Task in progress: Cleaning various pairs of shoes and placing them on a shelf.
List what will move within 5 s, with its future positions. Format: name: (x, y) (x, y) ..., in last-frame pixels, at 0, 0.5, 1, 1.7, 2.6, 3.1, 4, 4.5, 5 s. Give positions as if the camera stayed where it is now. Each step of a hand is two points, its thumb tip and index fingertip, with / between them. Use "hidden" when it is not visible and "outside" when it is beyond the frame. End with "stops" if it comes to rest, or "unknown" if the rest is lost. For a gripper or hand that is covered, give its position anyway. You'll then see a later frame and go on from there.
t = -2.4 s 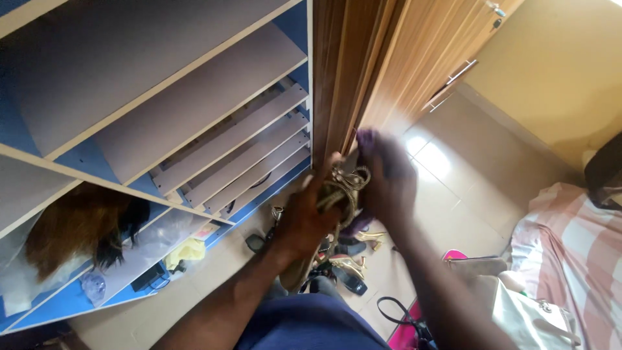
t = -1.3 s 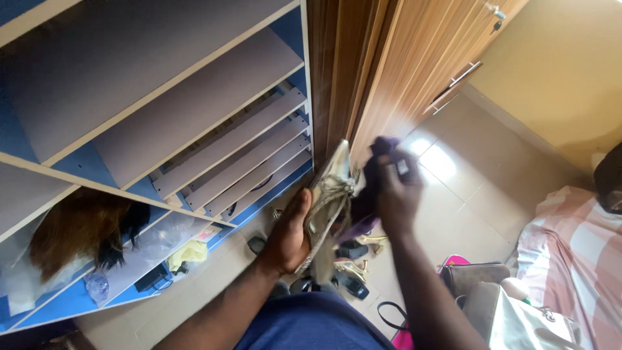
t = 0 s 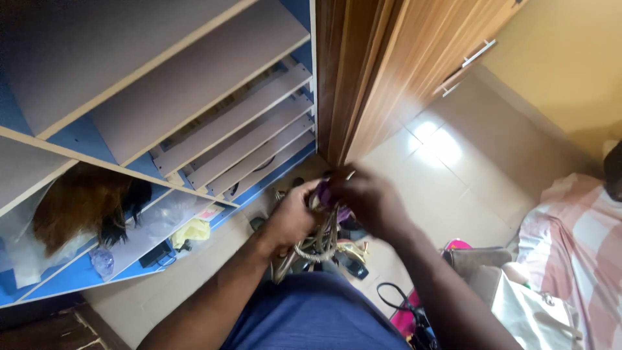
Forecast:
silver slingback heel with bow: (313, 236) (283, 234) (243, 231) (205, 226) (200, 233) (192, 245) (172, 220) (196, 214) (168, 201)
purple cloth: (328, 196) (290, 191) (272, 215) (211, 293) (223, 280) (192, 193) (192, 279) (199, 230) (187, 305)
left hand: (337, 221)/(345, 190) (292, 224)/(305, 188) (251, 232)/(268, 188) (214, 236)/(203, 183) (202, 244)/(203, 200) (183, 255)/(207, 193) (156, 192)/(189, 198) (187, 198)/(214, 197) (160, 196)/(193, 198)
right hand: (331, 207)/(324, 200) (304, 201)/(299, 191) (273, 198)/(270, 191) (215, 197)/(223, 186) (230, 192)/(232, 183) (190, 212)/(181, 203) (197, 217)/(200, 204) (196, 218)/(195, 203) (181, 236)/(184, 227)

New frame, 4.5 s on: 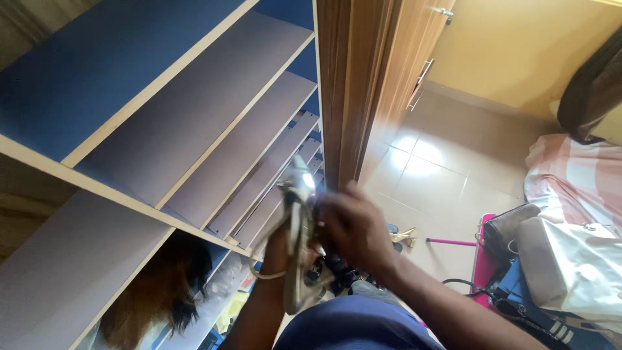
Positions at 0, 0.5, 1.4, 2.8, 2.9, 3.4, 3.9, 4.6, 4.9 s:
silver slingback heel with bow: (299, 228) (280, 219) (306, 235) (327, 243) (332, 248) (325, 234) (310, 212) (318, 198) (315, 196)
purple cloth: (326, 226) (344, 291) (324, 211) (365, 256) (370, 251) (370, 212) (376, 249) (361, 246) (366, 245)
left hand: (289, 216)/(309, 209) (273, 217)/(300, 209) (307, 226)/(316, 212) (329, 220)/(330, 192) (330, 223)/(332, 190) (323, 214)/(320, 182) (288, 196)/(307, 188) (302, 207)/(322, 188) (316, 195)/(328, 184)
right hand: (320, 216)/(313, 205) (312, 237)/(312, 228) (332, 208)/(324, 196) (354, 210)/(346, 198) (366, 196)/(358, 187) (374, 178)/(365, 167) (375, 204)/(374, 200) (367, 216)/(370, 195) (370, 194)/(381, 184)

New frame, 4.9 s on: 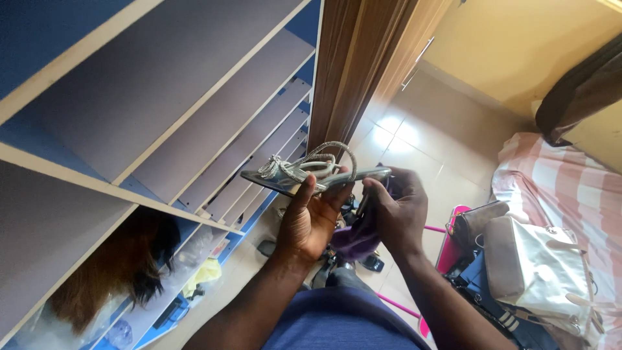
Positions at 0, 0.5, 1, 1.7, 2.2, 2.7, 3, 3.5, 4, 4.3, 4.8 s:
silver slingback heel with bow: (309, 178) (304, 172) (301, 177) (303, 180) (302, 179) (306, 185) (302, 184) (331, 157) (330, 139) (324, 126) (371, 108)
purple cloth: (357, 233) (352, 192) (355, 201) (367, 220) (368, 192) (369, 221) (365, 221) (384, 200) (397, 203) (390, 171) (412, 173)
left hand: (312, 178)/(324, 166) (327, 175)/(331, 154) (334, 185)/(315, 151) (328, 183)/(323, 161) (323, 185)/(324, 166) (330, 194)/(314, 168) (329, 190)/(319, 164) (318, 165)/(339, 149) (335, 158)/(346, 167) (340, 157)/(347, 163) (393, 153)/(379, 136)
right hand: (368, 181)/(380, 170) (348, 192)/(359, 172) (353, 171)/(356, 159) (387, 159)/(387, 157) (398, 150)/(393, 145) (402, 158)/(401, 154) (385, 160)/(384, 156) (400, 145)/(388, 138) (387, 211)/(384, 189) (399, 177)/(397, 164) (412, 158)/(413, 154)

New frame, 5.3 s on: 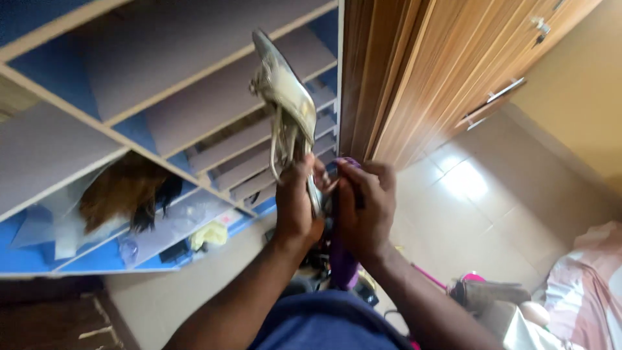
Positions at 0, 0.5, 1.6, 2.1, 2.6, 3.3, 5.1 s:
silver slingback heel with bow: (292, 119) (280, 127) (284, 143) (294, 146) (295, 150) (302, 144) (261, 216)
purple cloth: (342, 248) (315, 188) (322, 212) (318, 214) (330, 220) (330, 227) hidden
left hand: (304, 159)/(311, 169) (287, 158)/(307, 163) (279, 157)/(311, 146) (289, 165)/(320, 157) (287, 164)/(319, 155) (290, 176)/(325, 161) (214, 203)/(238, 171)
right hand: (339, 188)/(339, 172) (309, 201)/(307, 187) (317, 230)/(320, 219) (312, 223)/(316, 216) (317, 217)/(323, 208) (327, 203)/(329, 194) unknown

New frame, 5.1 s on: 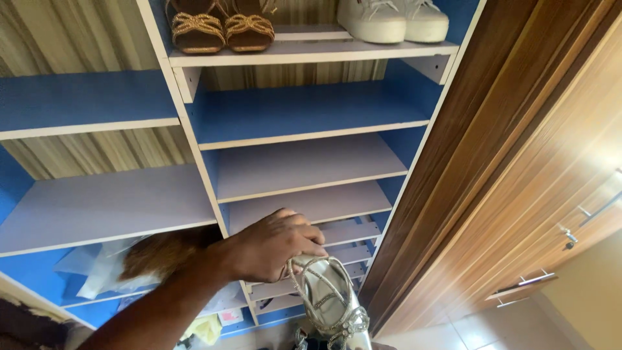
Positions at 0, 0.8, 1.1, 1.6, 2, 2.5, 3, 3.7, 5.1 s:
silver slingback heel with bow: (332, 303) (345, 28) (339, 17) (338, 12) (337, 15) (341, 17) (346, 22) hidden hidden
purple cloth: hidden (337, 199) (332, 170) (338, 163) (345, 173) (359, 243) (359, 261) (356, 332) outside
left hand: (299, 278)/(326, 258) (346, 103)/(325, 59) (342, 70)/(316, 33) (347, 64)/(329, 39) (337, 41)/(338, 3) (319, 29)/(344, 13) (321, 36)/(347, 5) (359, 49)/(344, 47) outside

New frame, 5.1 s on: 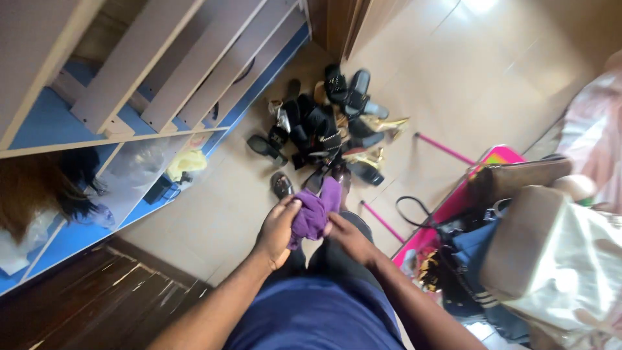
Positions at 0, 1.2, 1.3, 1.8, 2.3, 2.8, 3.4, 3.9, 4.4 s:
purple cloth: (313, 212) (303, 206) (303, 206) (299, 207) (323, 166) (350, 176) (380, 175) (328, 190) (324, 197)
silver slingback heel with bow: (280, 117) (271, 104) (270, 106) (276, 116) (294, 130) (338, 134) (307, 137) (321, 153) (314, 146)
left hand: (299, 204)/(308, 197) (281, 117)/(270, 119) (282, 116)/(266, 114) (279, 148)/(273, 135) (290, 175)/(285, 153) (326, 195)/(300, 149) (297, 172)/(308, 142) (302, 175)/(326, 168) (296, 174)/(322, 173)
right hand: (322, 230)/(317, 213) (329, 144)/(329, 146) (327, 144)/(327, 145) (310, 238)/(307, 223) (326, 182)/(331, 175) (342, 175)/(341, 146) (369, 188)/(378, 163) (336, 212)/(333, 202) (335, 204)/(332, 195)

